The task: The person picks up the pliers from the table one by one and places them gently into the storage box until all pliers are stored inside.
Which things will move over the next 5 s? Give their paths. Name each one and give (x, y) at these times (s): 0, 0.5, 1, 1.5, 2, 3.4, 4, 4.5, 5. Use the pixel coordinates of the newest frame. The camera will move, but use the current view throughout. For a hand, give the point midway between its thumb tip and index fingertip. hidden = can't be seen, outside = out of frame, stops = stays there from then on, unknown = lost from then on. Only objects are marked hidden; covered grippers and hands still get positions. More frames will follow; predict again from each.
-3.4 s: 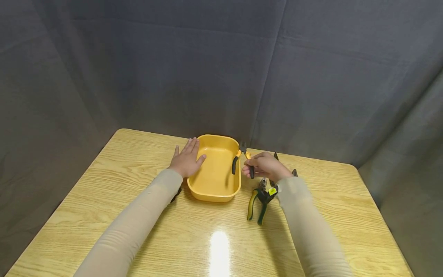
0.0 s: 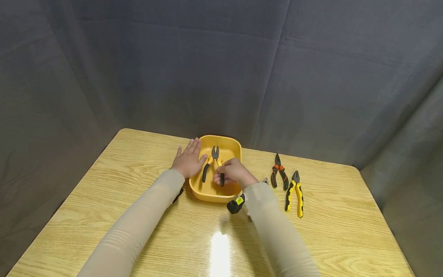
black and orange-yellow handled pliers: (215, 163) (213, 166) (209, 169) (208, 171) (207, 173) (204, 175) stops
right hand: (218, 169) (216, 172) (213, 174) (211, 177) stops

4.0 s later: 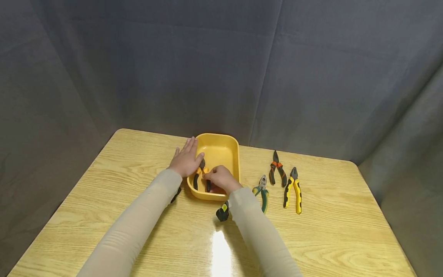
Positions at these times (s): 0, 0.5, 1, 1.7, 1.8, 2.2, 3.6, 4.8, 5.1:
right hand: (207, 177) (207, 177) (207, 177) (208, 178) (207, 179) (207, 180) (210, 172) (213, 162) (214, 161)

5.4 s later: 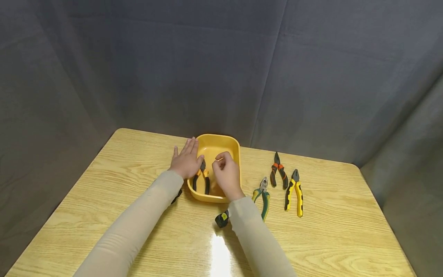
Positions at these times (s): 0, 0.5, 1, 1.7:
right hand: (217, 159) (223, 156) (234, 156) (237, 157)

